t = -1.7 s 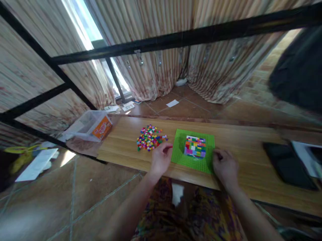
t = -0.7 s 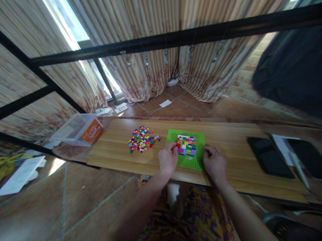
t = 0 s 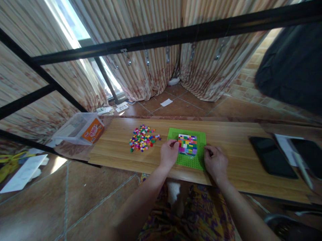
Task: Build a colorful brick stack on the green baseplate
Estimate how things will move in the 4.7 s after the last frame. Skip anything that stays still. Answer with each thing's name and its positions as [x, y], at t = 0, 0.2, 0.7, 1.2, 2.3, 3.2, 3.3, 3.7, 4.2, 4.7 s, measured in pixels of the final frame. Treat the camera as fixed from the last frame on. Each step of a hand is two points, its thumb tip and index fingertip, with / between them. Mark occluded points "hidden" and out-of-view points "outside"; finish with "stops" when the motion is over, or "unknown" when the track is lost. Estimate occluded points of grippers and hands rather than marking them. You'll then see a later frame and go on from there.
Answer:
red toy brick: hidden hidden hidden hidden [152, 146] [169, 157] [179, 157] [201, 150] [197, 148] [196, 148]
left hand: [178, 143]/[179, 143] [178, 143]/[180, 143] [168, 144]/[172, 146] [117, 146]/[119, 145] [124, 139]/[125, 137] stops
right hand: [207, 150]/[203, 149] [207, 150]/[203, 149] [207, 150]/[204, 148] [205, 149]/[201, 148] [153, 147]/[151, 145] [171, 159]/[167, 156] [181, 158]/[178, 156] [200, 152]/[203, 149] [197, 148]/[201, 144] [195, 147]/[201, 143]

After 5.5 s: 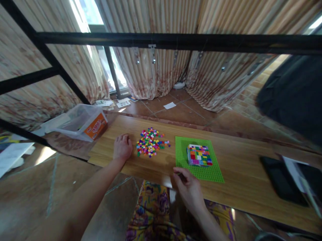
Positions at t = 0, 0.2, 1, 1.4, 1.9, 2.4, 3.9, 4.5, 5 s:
small green toy brick: hidden hidden [163, 157] [201, 163] [207, 160] [206, 161] [204, 162] [204, 162] hidden
right hand: [175, 174]/[172, 171] [163, 164]/[160, 161] [165, 159]/[159, 156] [204, 167]/[200, 165] [208, 162]/[205, 158] [207, 161]/[207, 158] [212, 163]/[211, 160] [160, 151]/[155, 151] [157, 154]/[155, 155]

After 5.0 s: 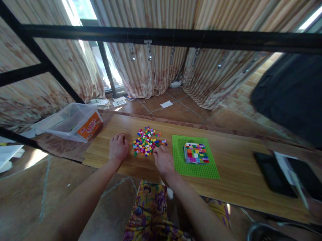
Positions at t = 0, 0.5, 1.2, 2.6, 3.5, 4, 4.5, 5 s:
small toy brick: [155, 151] [184, 169] [203, 159] [203, 159] hidden hidden hidden hidden
blue toy brick: hidden hidden hidden hidden [166, 144] [165, 155] [200, 160] [201, 158]
right hand: [155, 153]/[153, 154] [186, 170]/[181, 168] [206, 162]/[202, 155] [205, 159]/[205, 155] [170, 148]/[166, 146] [166, 155]/[163, 157] [204, 160]/[202, 159] [202, 158]/[203, 155]

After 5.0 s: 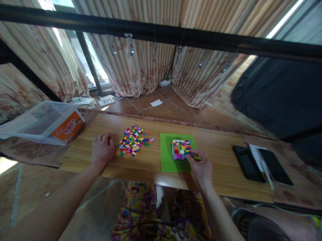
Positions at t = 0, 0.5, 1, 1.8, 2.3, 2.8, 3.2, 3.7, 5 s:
small purple toy brick: hidden hidden hidden [133, 153] [146, 151] [147, 152] [147, 150] [142, 149] [187, 156]
right hand: [188, 154]/[189, 151] [186, 154]/[190, 149] [169, 163]/[167, 160] [133, 157]/[130, 159] [146, 149]/[145, 150] [147, 152]/[147, 151] [147, 149]/[146, 148] [142, 149]/[141, 148] [189, 158]/[187, 157]

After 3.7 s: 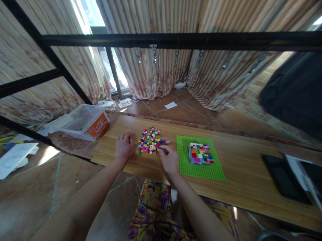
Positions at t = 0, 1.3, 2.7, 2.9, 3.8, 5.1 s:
small purple toy brick: [159, 149] [206, 161] hidden hidden hidden hidden
small dark toy brick: hidden hidden hidden hidden [157, 151] [205, 158]
right hand: [159, 149]/[158, 148] [208, 162]/[206, 161] [173, 165]/[168, 162] [160, 158]/[156, 156] [158, 153]/[155, 153] [208, 160]/[203, 156]

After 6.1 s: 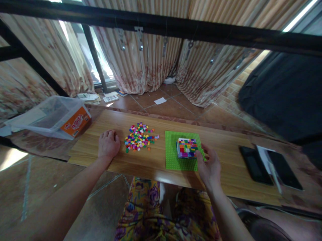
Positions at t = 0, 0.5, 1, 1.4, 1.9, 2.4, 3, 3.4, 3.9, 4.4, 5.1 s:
small toy brick: hidden hidden hidden hidden hidden hidden [141, 137] [158, 156] [192, 155] [191, 153] hidden
right hand: [198, 151]/[200, 144] [192, 150]/[195, 146] [207, 151]/[206, 147] [159, 154]/[155, 152] [145, 137]/[142, 139] [146, 138]/[144, 139] [143, 138]/[139, 139] [161, 157]/[156, 158] [194, 156]/[192, 155] [192, 156]/[189, 155] [200, 159]/[198, 154]

